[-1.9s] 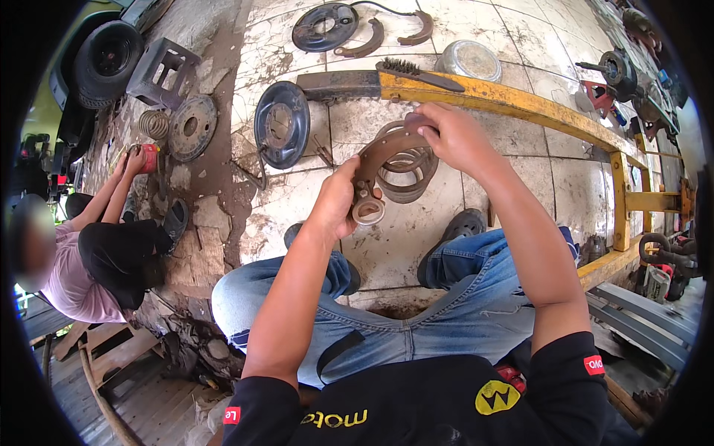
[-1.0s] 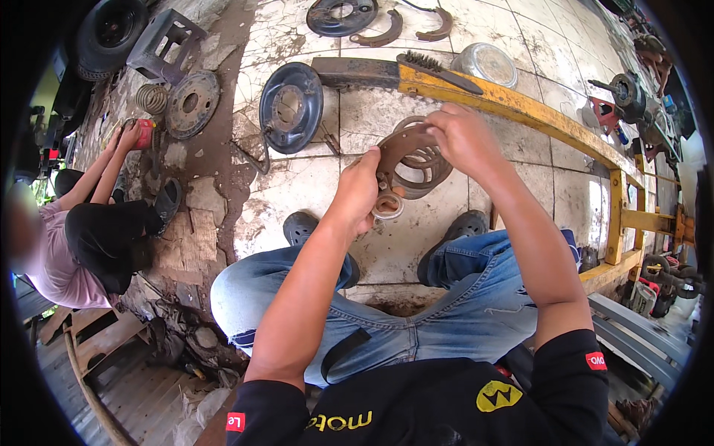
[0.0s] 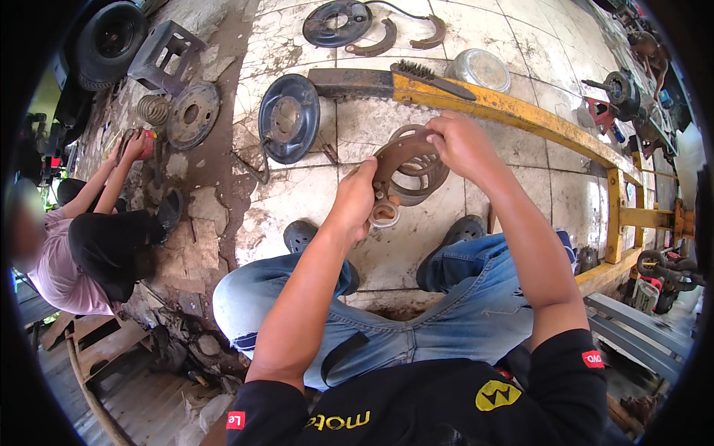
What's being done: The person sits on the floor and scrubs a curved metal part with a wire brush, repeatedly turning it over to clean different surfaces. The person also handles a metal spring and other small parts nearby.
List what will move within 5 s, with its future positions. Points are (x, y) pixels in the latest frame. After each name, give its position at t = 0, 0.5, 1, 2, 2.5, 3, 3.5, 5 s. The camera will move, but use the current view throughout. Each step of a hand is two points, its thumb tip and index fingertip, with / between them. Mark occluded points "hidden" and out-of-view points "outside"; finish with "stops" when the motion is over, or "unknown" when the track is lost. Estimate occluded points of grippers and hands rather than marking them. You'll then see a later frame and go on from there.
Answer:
rusty curved brake shoe: (394, 154) (397, 153) (387, 156) (390, 160) (384, 152) (389, 133) (389, 137) (391, 116)
piece of sandpaper: (431, 134) (436, 135) (423, 139) (415, 131) (419, 123) (450, 90) (434, 98) (470, 79)
left hand: (371, 155)/(387, 171) (371, 155)/(385, 168) (364, 161)/(380, 173) (374, 163)/(384, 183) (361, 159)/(377, 169) (358, 134)/(388, 147) (357, 148)/(389, 157) (339, 145)/(369, 136)
right hand: (430, 140)/(426, 136) (432, 143)/(438, 130) (427, 166)/(421, 149) (411, 157)/(412, 135) (412, 143)/(416, 130) (446, 118)/(446, 94) (423, 138)/(422, 102) (470, 99)/(466, 78)

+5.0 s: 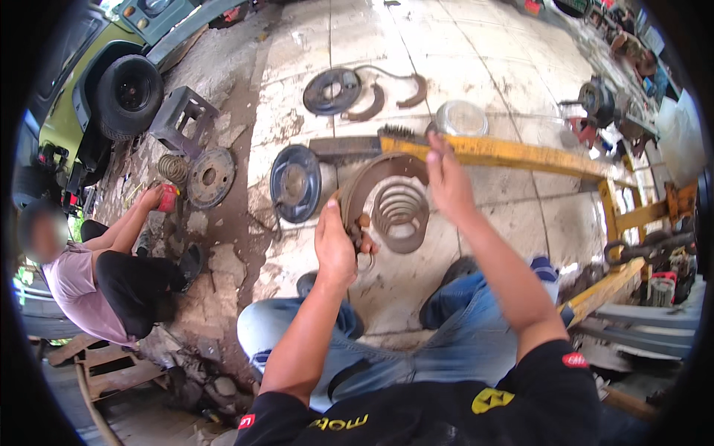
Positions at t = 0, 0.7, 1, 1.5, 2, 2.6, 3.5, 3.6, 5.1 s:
rusty curved brake shoe: (368, 176) (374, 194) (369, 198) (363, 185) (370, 182) (359, 177) (369, 186) (369, 185) (362, 187)
piece of sandpaper: (432, 134) (410, 147) (389, 154) (415, 138) (463, 95) (408, 159) (399, 153) (401, 149) (386, 166)
left hand: (328, 202)/(353, 193) (347, 208)/(369, 202) (345, 204)/(367, 196) (334, 201)/(354, 192) (343, 201)/(363, 191) (322, 203)/(351, 205) (342, 203)/(366, 201) stops
right hand: (432, 152)/(431, 134) (409, 168)/(407, 147) (393, 187)/(386, 157) (410, 160)/(411, 137) (480, 80)/(470, 72) (409, 176)/(399, 140) (415, 182)/(393, 144) (418, 180)/(397, 142) (408, 197)/(387, 158)

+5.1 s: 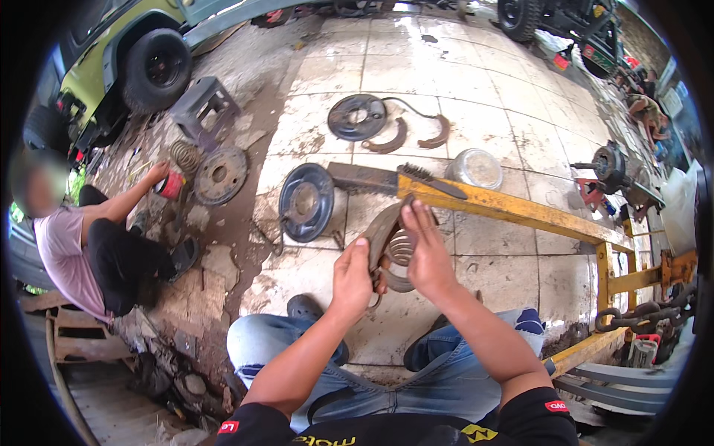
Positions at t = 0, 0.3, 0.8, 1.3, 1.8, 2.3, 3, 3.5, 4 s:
rusty curved brake shoe: (383, 226) (391, 229) (397, 238) (398, 231) (393, 223) (391, 231) (383, 228) (385, 224) (378, 229)
piece of sandpaper: (408, 210) (419, 206) (421, 206) (438, 207) (436, 197) (417, 206) (422, 202) (442, 205) (386, 213)
left hand: (358, 238)/(381, 244) (364, 241)/(386, 247) (374, 246)/(393, 247) (366, 243)/(387, 252) (356, 237)/(382, 243) (361, 238)/(385, 247) (352, 239)/(377, 245) stops
right hand: (422, 242)/(411, 203) (424, 242)/(415, 201) (424, 240)/(421, 201) (438, 242)/(432, 198) (444, 234)/(440, 190) (429, 235)/(418, 196) (435, 239)/(426, 198) (438, 231)/(430, 191) (417, 237)/(396, 205)

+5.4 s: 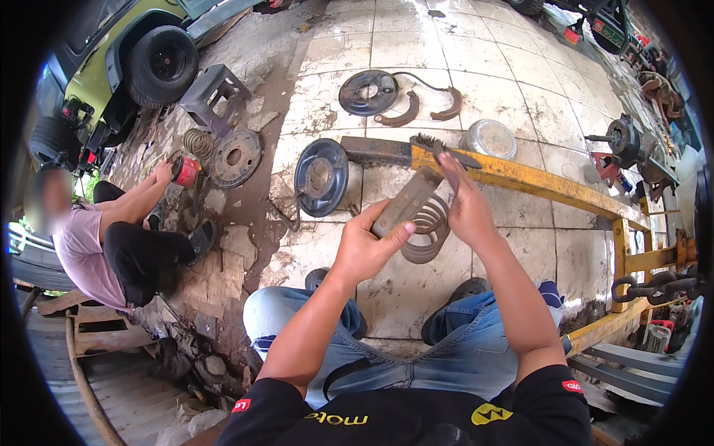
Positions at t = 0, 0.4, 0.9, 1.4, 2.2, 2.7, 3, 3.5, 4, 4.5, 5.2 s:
rusty curved brake shoe: (408, 201) (411, 223) (419, 201) (434, 213) (416, 196) (436, 209) (420, 210) (411, 224) (433, 226) (422, 220) (451, 221)
piece of sandpaper: (442, 159) (414, 191) (440, 167) (444, 166) (437, 184) (453, 162) (422, 191) (410, 205) (432, 187) (422, 185) (450, 162)
left hand: (412, 224)/(398, 202) (406, 253)/(403, 227) (403, 255)/(407, 230) (409, 263)/(413, 240) (408, 248)/(408, 229) (410, 271)/(417, 251) (406, 261)/(409, 241) (396, 259)/(399, 239) (405, 270)/(412, 248) (401, 264)/(408, 244) (410, 276)/(417, 255)
right hand: (457, 201)/(436, 158) (441, 212)/(412, 191) (458, 197)/(436, 166) (460, 197)/(436, 168) (454, 212)/(432, 186) (478, 192)/(447, 165) (448, 213)/(419, 197) (447, 222)/(411, 202) (458, 208)/(429, 183) (457, 207)/(422, 189) (470, 196)/(444, 165)

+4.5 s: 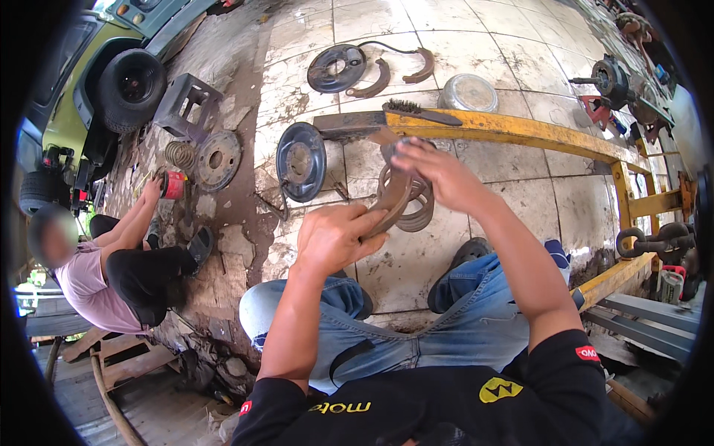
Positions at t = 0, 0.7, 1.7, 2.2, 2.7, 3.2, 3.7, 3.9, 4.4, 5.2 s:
rusty curved brake shoe: (397, 190) (427, 186) (376, 166) (371, 165) (368, 174) (359, 180) (372, 181) (372, 180) (368, 181) (366, 184)
piece of sandpaper: (394, 153) (420, 124) (432, 122) (425, 128) (397, 139) (380, 150) (397, 157) (398, 158) (393, 155) (392, 148)
left hand: (383, 239)/(386, 217) (393, 250)/(396, 228) (358, 181)/(371, 186) (340, 184)/(366, 189) (340, 184)/(367, 189) (336, 188)/(364, 197) (347, 188)/(375, 197) (347, 187)/(376, 196) (346, 188)/(372, 197) (342, 192)/(370, 199)
right hand: (437, 169)/(394, 157) (449, 156)/(413, 128) (457, 163)/(429, 118) (433, 167)/(415, 120) (417, 176)/(395, 134) (396, 184)/(371, 151) (411, 181)/(403, 160) (409, 182)/(398, 142) (391, 186)/(391, 144) (408, 184)/(387, 147)

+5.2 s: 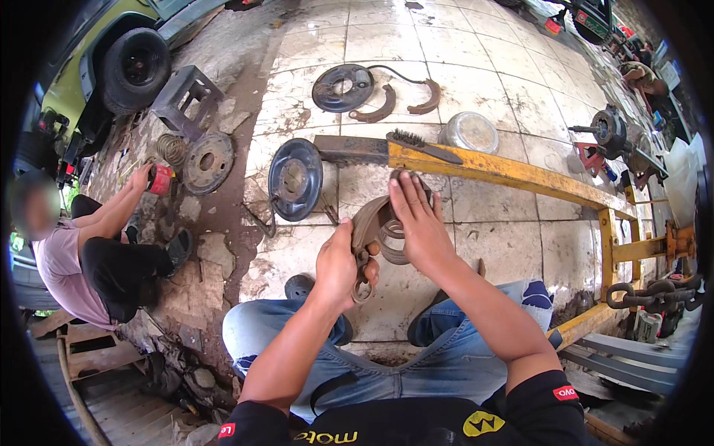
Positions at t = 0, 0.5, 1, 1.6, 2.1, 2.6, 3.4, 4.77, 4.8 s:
rusty curved brake shoe: (369, 216) (369, 218) (366, 198) (364, 190) (363, 201) (362, 174) (354, 167) (359, 186) (357, 185)
piece of sandpaper: (398, 182) (392, 190) (429, 183) (403, 162) (388, 170) (434, 158) (439, 108) (445, 166) (434, 162)
left hand: (343, 221)/(371, 232) (347, 220)/(375, 231) (335, 217)/(364, 219) (331, 209)/(361, 208) (336, 208)/(365, 211) (322, 203)/(355, 204) (314, 204)/(349, 200) (326, 212)/(360, 212) (321, 212)/(355, 211)
right hand: (408, 220)/(394, 181) (400, 224)/(389, 184) (435, 212)/(429, 172) (416, 201)/(400, 161) (418, 201)/(398, 160) (444, 190)/(438, 144) (457, 162)/(448, 105) (439, 196)/(430, 156) (435, 193)/(425, 153)

